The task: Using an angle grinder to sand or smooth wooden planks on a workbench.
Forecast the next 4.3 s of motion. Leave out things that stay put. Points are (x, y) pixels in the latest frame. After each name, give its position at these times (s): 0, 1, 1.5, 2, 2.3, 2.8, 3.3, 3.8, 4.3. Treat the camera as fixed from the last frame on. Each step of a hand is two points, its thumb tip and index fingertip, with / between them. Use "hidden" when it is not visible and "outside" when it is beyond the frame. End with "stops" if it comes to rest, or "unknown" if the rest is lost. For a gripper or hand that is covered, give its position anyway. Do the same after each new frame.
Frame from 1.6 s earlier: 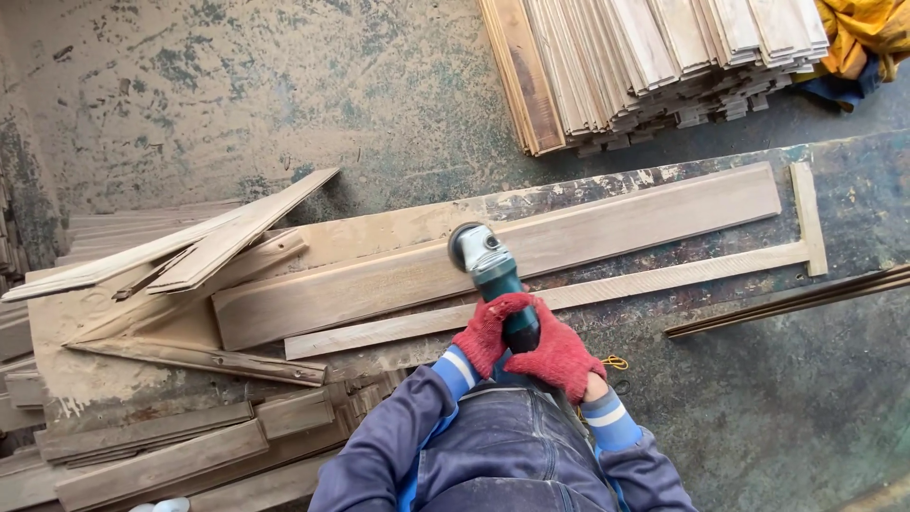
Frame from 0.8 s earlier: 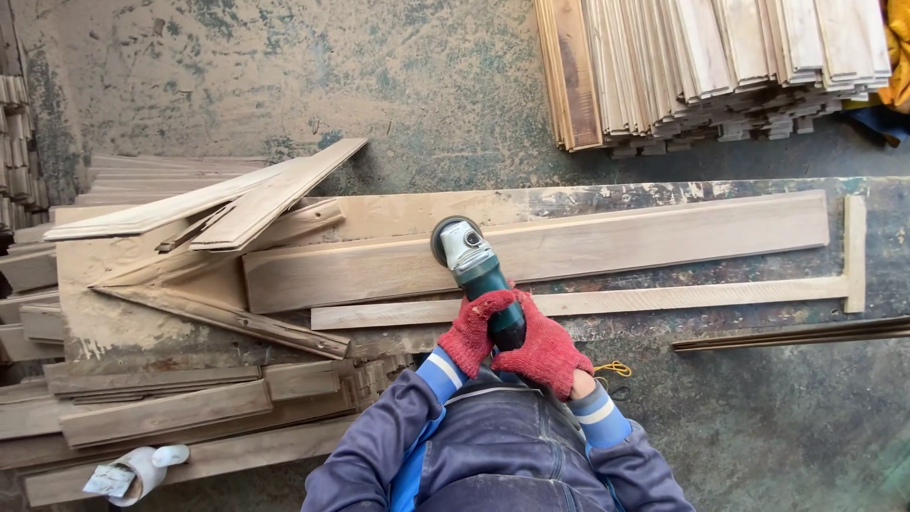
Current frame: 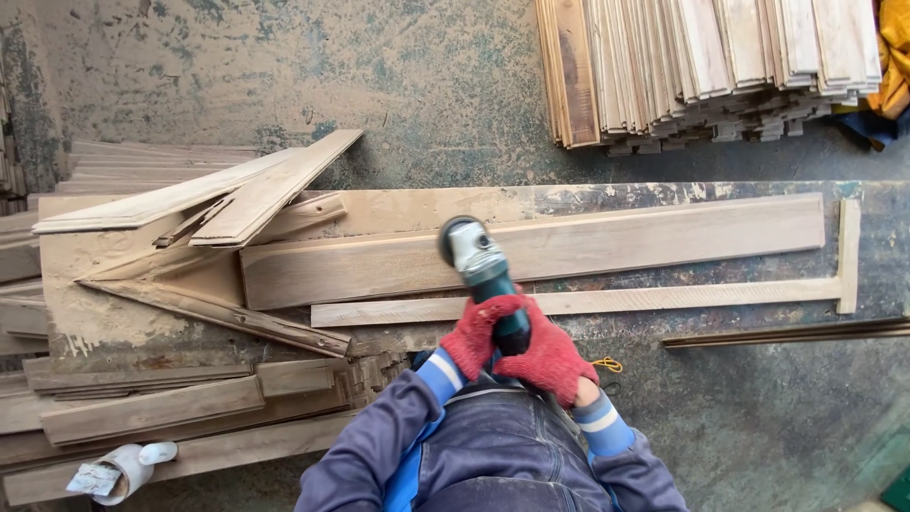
teal and silver angle grinder: (486, 276) (525, 274) (411, 287) (498, 280) (411, 295) (553, 292) (455, 299) (429, 298) (496, 303)
left hand: (535, 296)/(520, 284) (564, 302)/(550, 291) (453, 300)/(444, 291) (528, 305)/(521, 291) (456, 302)/(447, 293) (581, 321)/(576, 307) (498, 311)/(487, 301) (472, 308)/(467, 296) (528, 326)/(521, 311)
right hand: (485, 369)/(511, 296) (500, 362)/(538, 313) (413, 376)/(442, 300) (467, 374)/(505, 326) (428, 385)/(448, 307) (516, 381)/(554, 326) (444, 392)/(478, 310) (431, 391)/(457, 310) (478, 399)/(513, 349)

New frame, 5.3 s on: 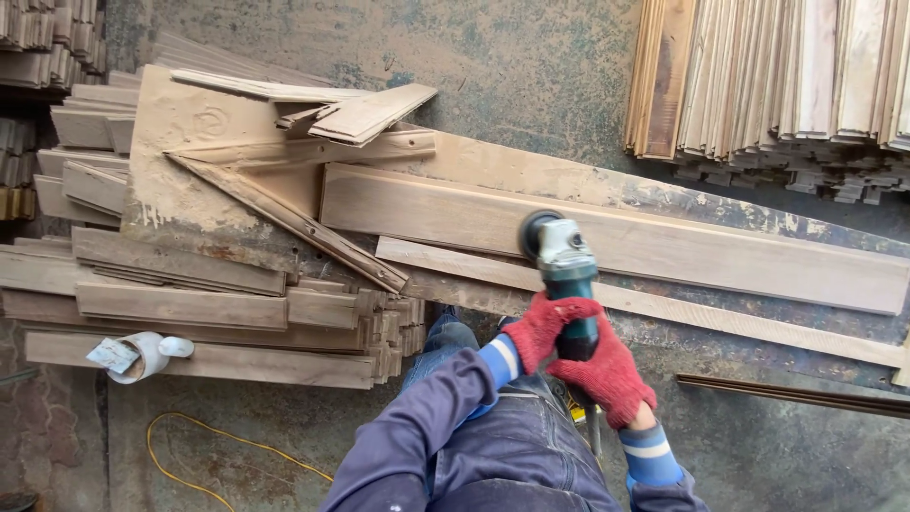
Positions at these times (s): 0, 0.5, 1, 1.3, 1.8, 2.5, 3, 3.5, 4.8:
teal and silver angle grinder: (567, 279) (480, 256) (602, 266) (495, 235) (618, 264) (673, 278) (657, 276) (613, 263) (529, 236)
left hand: (605, 308)/(590, 293) (520, 271)/(516, 266) (632, 296)/(617, 283) (528, 255)/(524, 253) (648, 289)/(641, 282) (727, 311)/(685, 297) (714, 308)/(667, 294) (656, 293)/(634, 283) (571, 259)/(548, 252)
right hand: (535, 367)/(576, 314) (476, 343)/(508, 270) (555, 351)/(596, 316) (484, 319)/(518, 251) (590, 341)/(630, 285) (634, 349)/(670, 308) (622, 349)/(661, 304) (588, 344)/(624, 290) (510, 321)/(550, 260)

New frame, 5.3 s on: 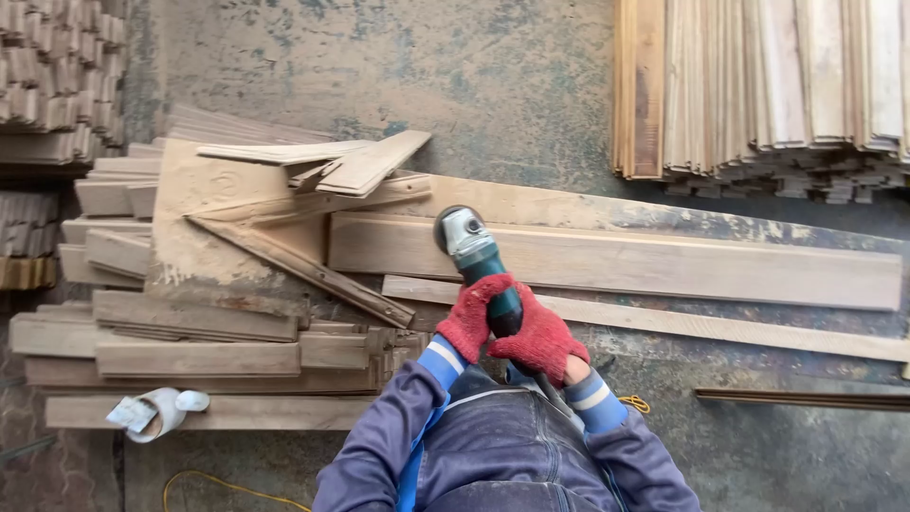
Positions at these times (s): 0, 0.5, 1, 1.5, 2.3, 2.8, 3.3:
teal and silver angle grinder: (479, 263) (699, 312) (617, 285) (492, 275) (638, 295) (550, 281) (636, 303)
left hand: (523, 272)/(507, 273) (726, 341)/(705, 332) (651, 316)/(635, 306) (539, 284)/(529, 283) (673, 328)/(654, 318) (592, 305)/(567, 295) (672, 333)/(650, 323)
right hand: (477, 349)/(508, 282) (636, 380)/(671, 365) (576, 369)/(613, 331) (496, 357)/(521, 288) (596, 365)/(637, 329) (542, 358)/(571, 302) (596, 372)/(633, 338)

